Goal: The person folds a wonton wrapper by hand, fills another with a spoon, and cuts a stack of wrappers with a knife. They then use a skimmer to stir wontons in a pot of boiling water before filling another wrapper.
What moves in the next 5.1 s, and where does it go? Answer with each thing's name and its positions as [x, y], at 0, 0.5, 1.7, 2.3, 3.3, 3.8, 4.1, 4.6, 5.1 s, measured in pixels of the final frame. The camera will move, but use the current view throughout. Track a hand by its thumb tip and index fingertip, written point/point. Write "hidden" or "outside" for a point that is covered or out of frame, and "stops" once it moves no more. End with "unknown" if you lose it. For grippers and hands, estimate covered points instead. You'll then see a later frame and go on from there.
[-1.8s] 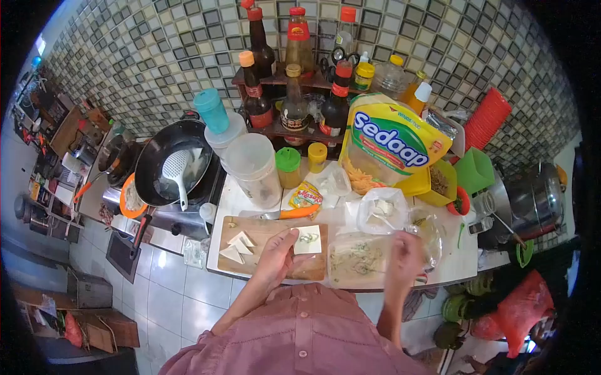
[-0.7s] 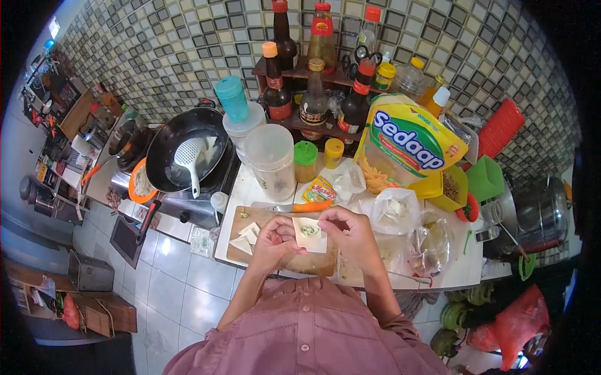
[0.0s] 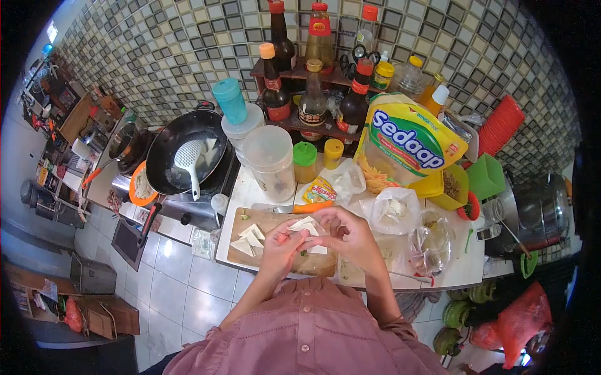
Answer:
small wonton wrapper with filling: [304, 226] [309, 225] [305, 233] [256, 230] stops
small square wonton wrapper: [318, 247] [318, 247] [318, 247] [318, 247] [315, 242] [320, 241] [321, 239] [328, 239] [303, 217]
left hand: [303, 232]/[306, 219] [307, 229]/[310, 221] [299, 231]/[303, 227] [249, 230]/[246, 226] [300, 239]/[296, 232] [313, 245]/[311, 242] [313, 236]/[316, 233] [320, 240]/[322, 221] [293, 219]/[293, 211]
right hand: [315, 233]/[318, 218] [320, 229]/[323, 225] [316, 234]/[318, 232] [324, 234]/[326, 229] [320, 245]/[329, 236] [322, 246]/[326, 240] [332, 244]/[326, 234] [394, 267]/[412, 259] [420, 274]/[414, 277]

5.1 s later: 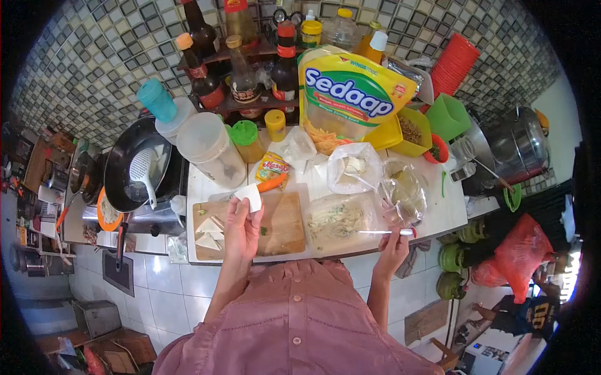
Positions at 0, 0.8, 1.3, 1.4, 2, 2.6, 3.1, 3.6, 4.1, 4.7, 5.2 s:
small square wonton wrapper: [249, 198] [235, 203] [240, 199] [243, 200] [301, 217] [307, 222] stops
metal spoon: [377, 232] [375, 218] [383, 221] [381, 220] [376, 213] [365, 206] [363, 205] [360, 209] [365, 206] [376, 214] [374, 216]
left hand: [245, 202]/[242, 193] [228, 205]/[227, 199] [234, 203]/[235, 197] [237, 204]/[239, 197] [290, 217]/[299, 211] [295, 220]/[307, 218] [295, 220]/[305, 216] stops
right hand: [397, 229]/[391, 233] [384, 214]/[384, 215] [413, 209]/[403, 215] [414, 209]/[404, 216] [418, 199]/[405, 203] [404, 190]/[386, 198] [407, 189]/[392, 196] [400, 191]/[385, 198] [405, 190]/[394, 197] [412, 208]/[412, 209] [321, 225]/[321, 221]

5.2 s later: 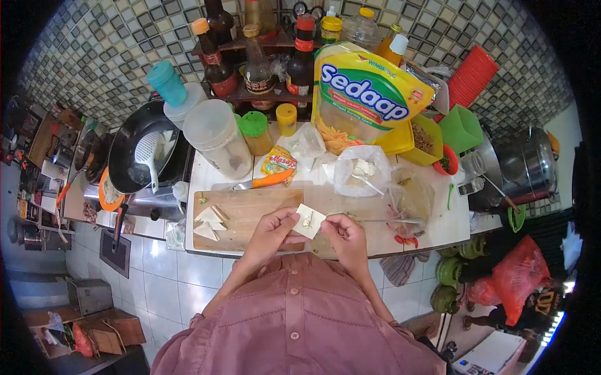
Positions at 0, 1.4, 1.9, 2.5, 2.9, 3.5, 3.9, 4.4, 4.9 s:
small square wonton wrapper: [308, 221] [299, 215] [300, 214] [294, 213] [294, 215] [292, 218] [223, 216] [211, 211] [207, 212]
left hand: [296, 216]/[306, 213] [296, 213]/[294, 212] [293, 209]/[293, 213] [293, 214]/[293, 212] [293, 215]/[292, 214] [289, 218]/[289, 217] [216, 217]/[216, 214] [203, 209]/[200, 204] [186, 227]/[184, 219]
right hand: [323, 226]/[323, 222] [309, 225]/[313, 214] [309, 217]/[311, 214] [304, 221]/[307, 217] [305, 221]/[308, 220] [302, 224]/[305, 224] [290, 225]/[293, 212] [295, 223]/[299, 211] [266, 233]/[259, 220]

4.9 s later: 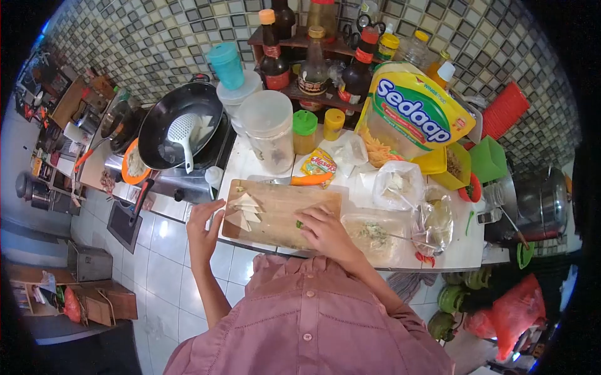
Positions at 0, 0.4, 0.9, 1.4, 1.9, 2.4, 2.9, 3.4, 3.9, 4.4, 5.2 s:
large square wonton wrapper stack: hidden hidden hidden hidden hidden hidden hidden hidden [186, 231] [272, 226] [286, 221]
left hand: [222, 212]/[222, 204] [196, 233]/[196, 227] [188, 237]/[185, 237] [204, 225]/[201, 225] [200, 224]/[199, 226] [198, 226]/[195, 221] [193, 232]/[190, 224] [193, 236]/[195, 231] [185, 228]/[192, 228] [185, 229]/[183, 226] [279, 263]/[288, 244]
right hand: [303, 230]/[299, 216] [305, 229]/[303, 223] [390, 238]/[392, 231] [214, 259]/[213, 258] [203, 228]/[210, 218] [202, 228]/[208, 217] [202, 227]/[207, 217] [208, 221]/[211, 221] [192, 236]/[194, 231] [289, 223]/[291, 227] [310, 183]/[308, 173]

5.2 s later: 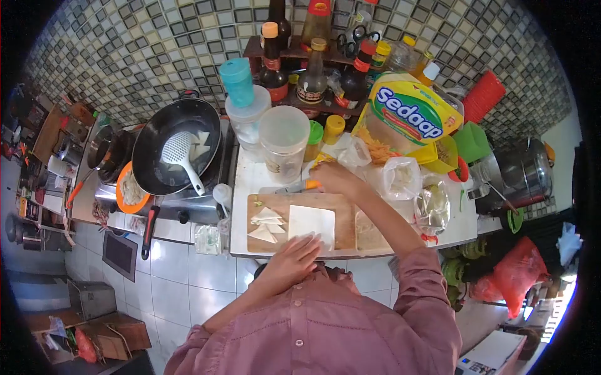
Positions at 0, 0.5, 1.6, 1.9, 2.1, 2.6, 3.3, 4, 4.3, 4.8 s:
orange-handled knife: [304, 186] [358, 192] [348, 230] [358, 234] [359, 235] [355, 223] [336, 244] [329, 247] stops
large square wonton wrapper stack: [312, 227] [314, 222] [314, 224] [314, 224] [314, 224] [316, 221] [321, 218] stops
left hand: [313, 266]/[319, 247] [341, 246]/[340, 216] [250, 220]/[244, 208] [257, 224]/[250, 210] [283, 241]/[278, 221] [315, 244]/[316, 226] [315, 236]/[309, 212] [309, 224]/[306, 202] [316, 223]/[315, 202] [314, 224]/[314, 202]
right hand: [320, 187]/[317, 178] [364, 207]/[367, 196] [336, 241]/[349, 239] [348, 243]/[357, 243] [349, 244]/[356, 246] [340, 233]/[344, 236] [339, 262]/[344, 260] [328, 265]/[335, 268] [328, 265]/[335, 264] [326, 261]/[334, 264]

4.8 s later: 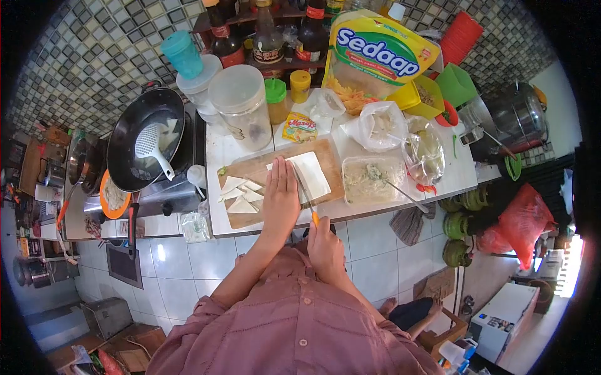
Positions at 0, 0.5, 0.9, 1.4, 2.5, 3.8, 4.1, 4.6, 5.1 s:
orange-handled knife: [311, 206] [310, 202] [309, 200] [306, 194] [304, 185] [331, 180] [310, 206] [302, 209] [305, 208]
large square wonton wrapper stack: [300, 178] [300, 178] [300, 178] [300, 178] [300, 178] [294, 188] stops
right hand: [312, 226]/[322, 228] [310, 220]/[320, 223] [308, 216]/[319, 219] [306, 211]/[316, 211] [305, 202]/[316, 201] [328, 193]/[335, 199] [308, 225]/[315, 223] [298, 228]/[309, 229] [302, 227]/[313, 227]

